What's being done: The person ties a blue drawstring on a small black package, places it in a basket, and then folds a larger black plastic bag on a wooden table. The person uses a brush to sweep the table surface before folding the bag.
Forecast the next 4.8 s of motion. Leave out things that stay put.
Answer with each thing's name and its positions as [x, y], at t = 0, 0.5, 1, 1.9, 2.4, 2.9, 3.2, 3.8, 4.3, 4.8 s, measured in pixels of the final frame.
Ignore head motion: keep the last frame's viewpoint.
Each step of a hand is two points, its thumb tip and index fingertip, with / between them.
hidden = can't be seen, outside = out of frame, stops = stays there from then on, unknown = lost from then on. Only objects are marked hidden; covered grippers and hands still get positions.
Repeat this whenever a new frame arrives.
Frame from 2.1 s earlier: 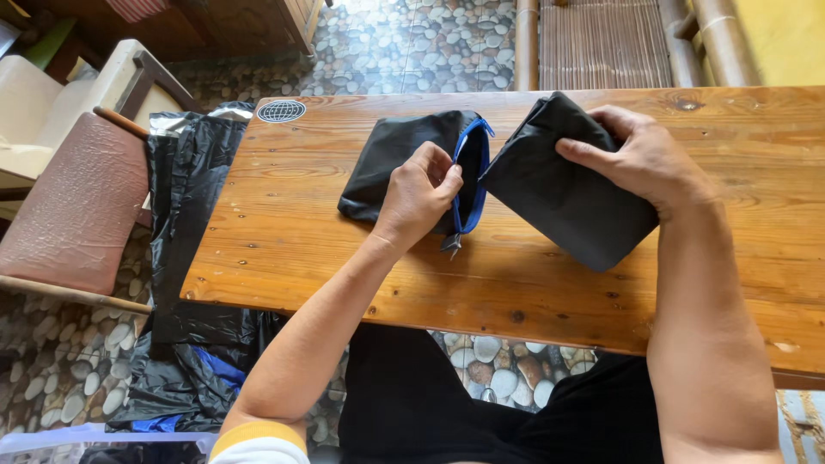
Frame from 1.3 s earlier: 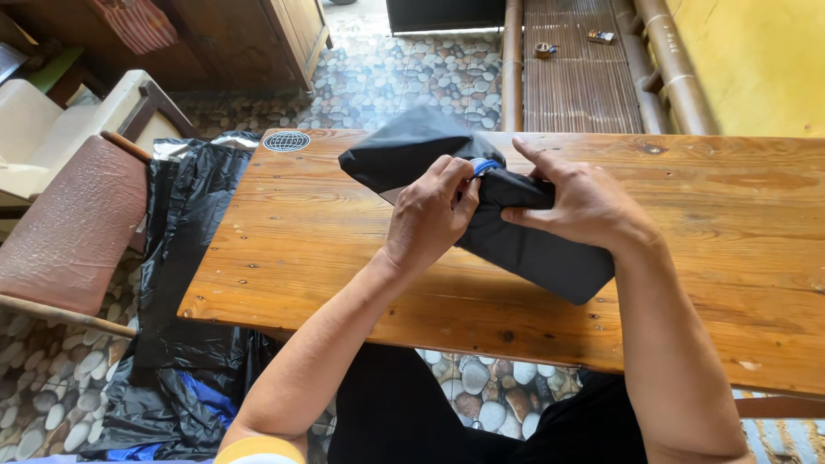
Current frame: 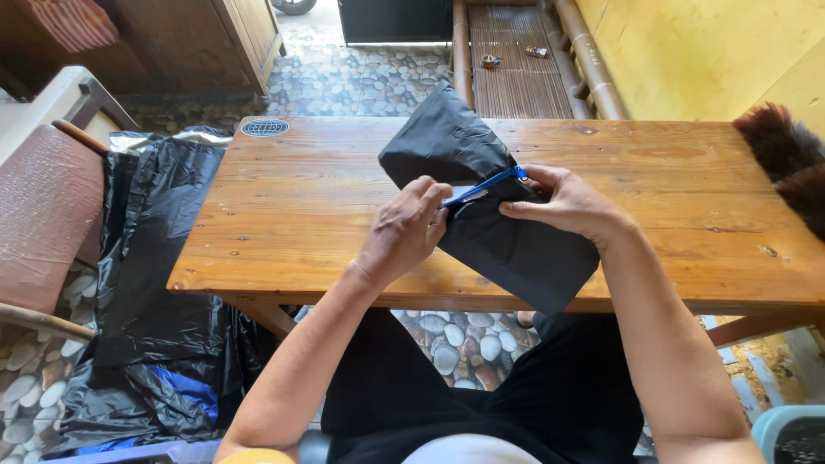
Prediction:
black pouch with blue zipper: [446, 148] [450, 161] [447, 165] [442, 170] [448, 158] [464, 146] [472, 130] [445, 127] [483, 136] [492, 181]
folded black fabric bundle: [522, 245] [514, 251] [517, 242] [520, 253] [515, 251] [516, 247] [518, 246] [500, 246] [480, 232] hidden
left hand: [446, 210]/[450, 195] [433, 226]/[432, 222] [438, 227]/[439, 222] [457, 210]/[450, 214] [453, 208]/[443, 211] [458, 229]/[456, 223] [464, 221]/[430, 199] [495, 205]/[454, 179] [484, 210]/[450, 180] [482, 250]/[460, 210]
right hand: [502, 212]/[498, 179] [498, 221]/[496, 188] [500, 205]/[503, 185] [501, 210]/[503, 197] [498, 210]/[502, 194] [510, 189]/[517, 177] [520, 180]/[533, 169] [504, 182]/[537, 148] [508, 211]/[536, 183] [499, 243]/[511, 203]

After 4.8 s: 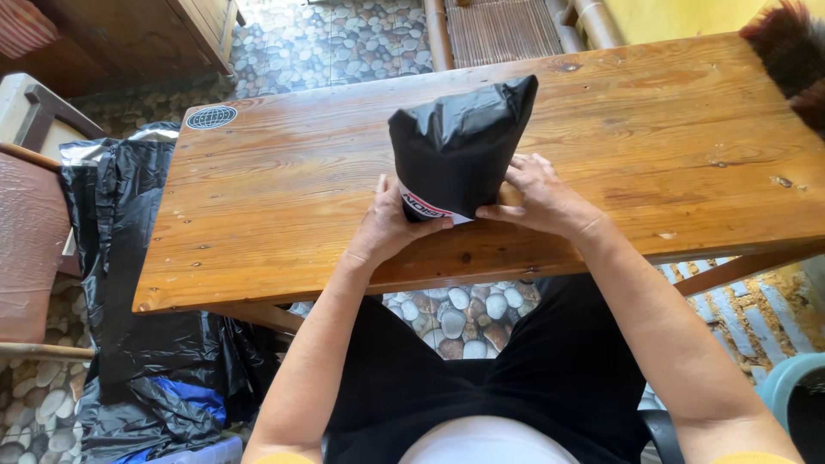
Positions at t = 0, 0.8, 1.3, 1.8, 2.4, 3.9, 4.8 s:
black pouch with blue zipper: [458, 148] [453, 156] [437, 139] [392, 120] [430, 122] [430, 116] [434, 114]
left hand: [454, 229]/[427, 185] [441, 202]/[415, 177] [432, 180]/[408, 167] [398, 149]/[404, 146] [444, 99]/[419, 52] [424, 95]/[415, 74] [428, 99]/[425, 73]
right hand: [474, 217]/[484, 169] [460, 214]/[469, 157] [456, 193]/[468, 170] [436, 123]/[452, 114] [442, 93]/[440, 66] [462, 103]/[468, 86] [446, 90]/[448, 87]

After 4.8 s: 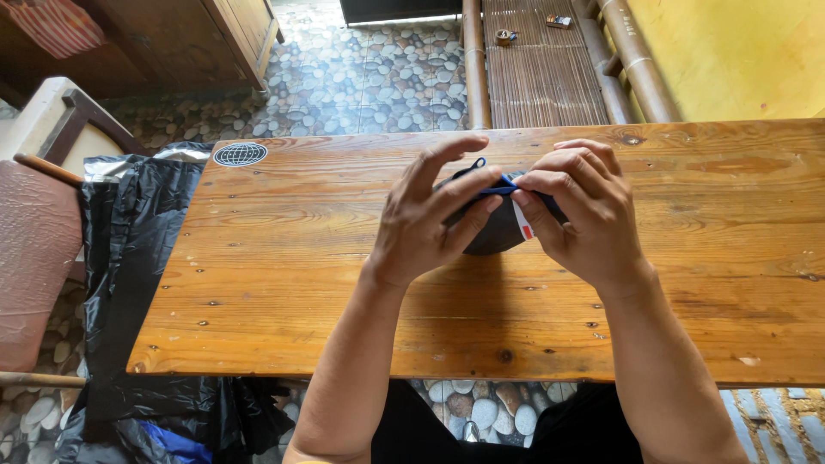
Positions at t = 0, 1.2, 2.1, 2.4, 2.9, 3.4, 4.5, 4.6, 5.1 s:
black pouch with blue zipper: [500, 215] [498, 207] [502, 196] [500, 196] [487, 201] [467, 199] [496, 213] stops
left hand: [495, 197]/[499, 173] [494, 186]/[487, 170] [449, 187]/[466, 187] [468, 175]/[462, 180] [474, 170]/[459, 163] [429, 145]/[418, 140] [502, 201]/[498, 151] [500, 203]/[498, 160] [496, 197]/[496, 174]
right hand: [517, 187]/[519, 183] [524, 183]/[528, 175] [440, 180]/[456, 186] [449, 166]/[464, 175] [535, 126]/[552, 141] [523, 184]/[552, 146] [517, 191]/[534, 183] [517, 194]/[534, 188] [518, 190]/[531, 148]

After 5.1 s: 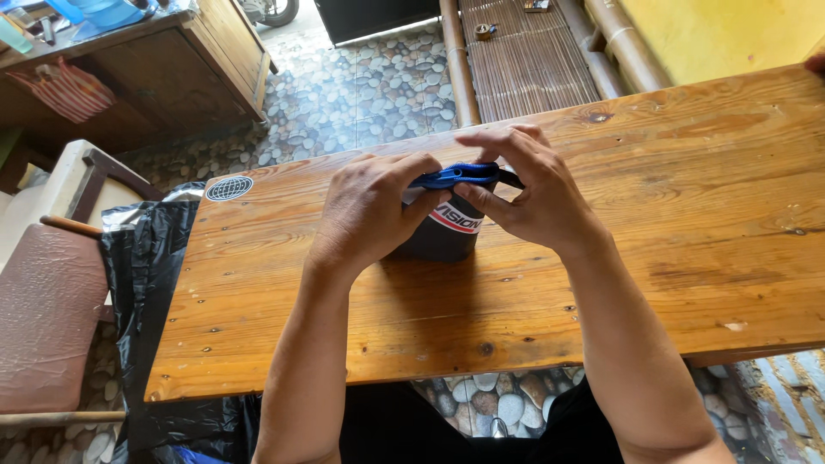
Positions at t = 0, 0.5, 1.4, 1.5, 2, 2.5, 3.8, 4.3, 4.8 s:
black pouch with blue zipper: [442, 217] [445, 222] [437, 230] [437, 231] [445, 226] [447, 201] [459, 175] [465, 173] [482, 164]
left hand: [440, 197]/[436, 176] [443, 195]/[442, 171] [440, 199]/[435, 173] [441, 200]/[436, 176] [451, 200]/[443, 180] [456, 166]/[424, 108] [406, 143]/[414, 161] [408, 146]/[412, 160] [448, 168]/[441, 177]
right hand: [458, 188]/[458, 147] [455, 184]/[458, 172] [442, 183]/[433, 175] [441, 182]/[435, 178] [480, 163]/[463, 160] [463, 166]/[472, 130] [492, 150]/[501, 151] [510, 125]/[507, 142] [531, 115]/[524, 139]

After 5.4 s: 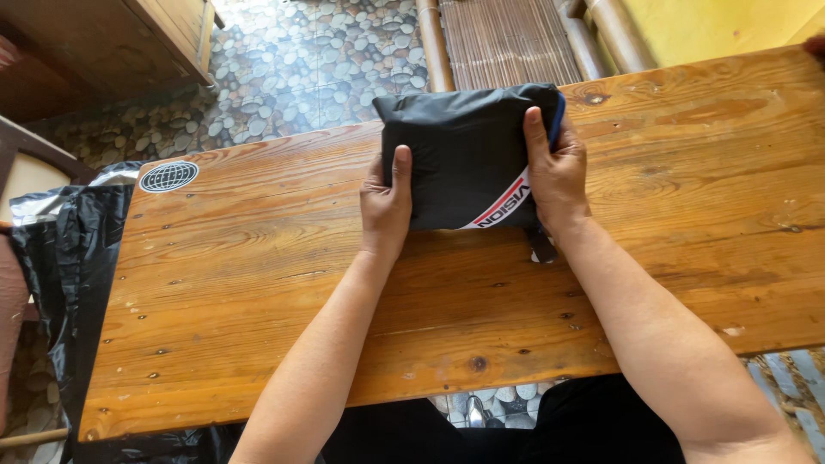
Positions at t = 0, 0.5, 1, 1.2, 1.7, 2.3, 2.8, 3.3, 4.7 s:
black pouch with blue zipper: [468, 157] [467, 161] [459, 162] [456, 163] [461, 155] [462, 162] [510, 187] [507, 199] [504, 163]
dark brown feather duster: [816, 49] [816, 49] [816, 49] outside [439, 240] [519, 149] [550, 131] [502, 221] [742, 77]
left hand: [403, 147]/[409, 148] [405, 149]/[405, 134] [396, 146]/[401, 136] [397, 145]/[409, 148] [395, 151]/[411, 143] [402, 157]/[405, 131] [450, 215]/[456, 179] [478, 269]/[454, 151] [447, 194]/[440, 153]
right hand: [533, 107]/[526, 122] [598, 88]/[607, 79] outside outside [595, 278]/[557, 223] [618, 229]/[604, 186] [644, 218]/[629, 183] [636, 277]/[617, 225] [644, 158]/[671, 99]

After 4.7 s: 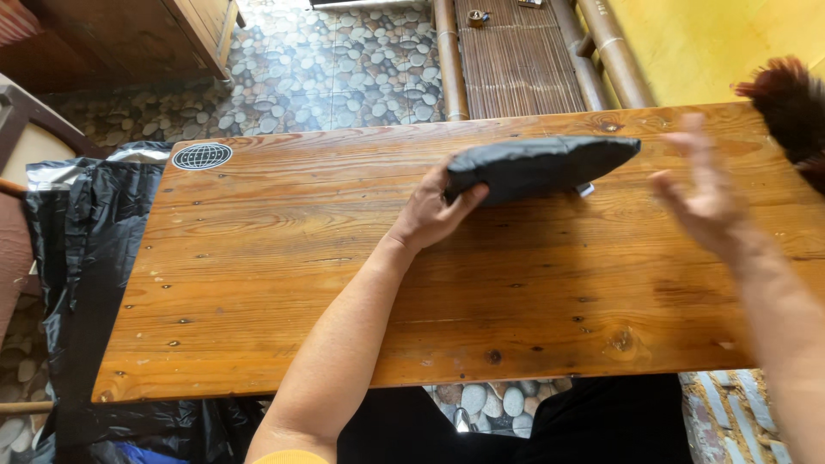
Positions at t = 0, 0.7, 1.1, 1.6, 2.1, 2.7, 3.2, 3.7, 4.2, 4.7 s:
black pouch with blue zipper: [539, 169] [509, 177] [510, 177] [510, 178] [544, 153] [551, 134] [539, 146] [527, 161] [514, 169] [505, 175]
left hand: [484, 192]/[479, 155] [467, 149]/[463, 155] [440, 144]/[455, 151] [448, 145]/[456, 151] [492, 180]/[482, 180] [488, 172]/[488, 163] [476, 167]/[475, 170] [465, 149]/[474, 154] [448, 142]/[458, 158] [439, 141]/[443, 151]
right hand: [657, 181]/[684, 131] [542, 178]/[547, 179] [539, 180]/[547, 179] [543, 178]/[549, 178] [579, 150]/[578, 160] [563, 165]/[568, 157] [554, 177]/[560, 159] [547, 190]/[553, 167] [538, 204]/[543, 176] [537, 204]/[539, 181]

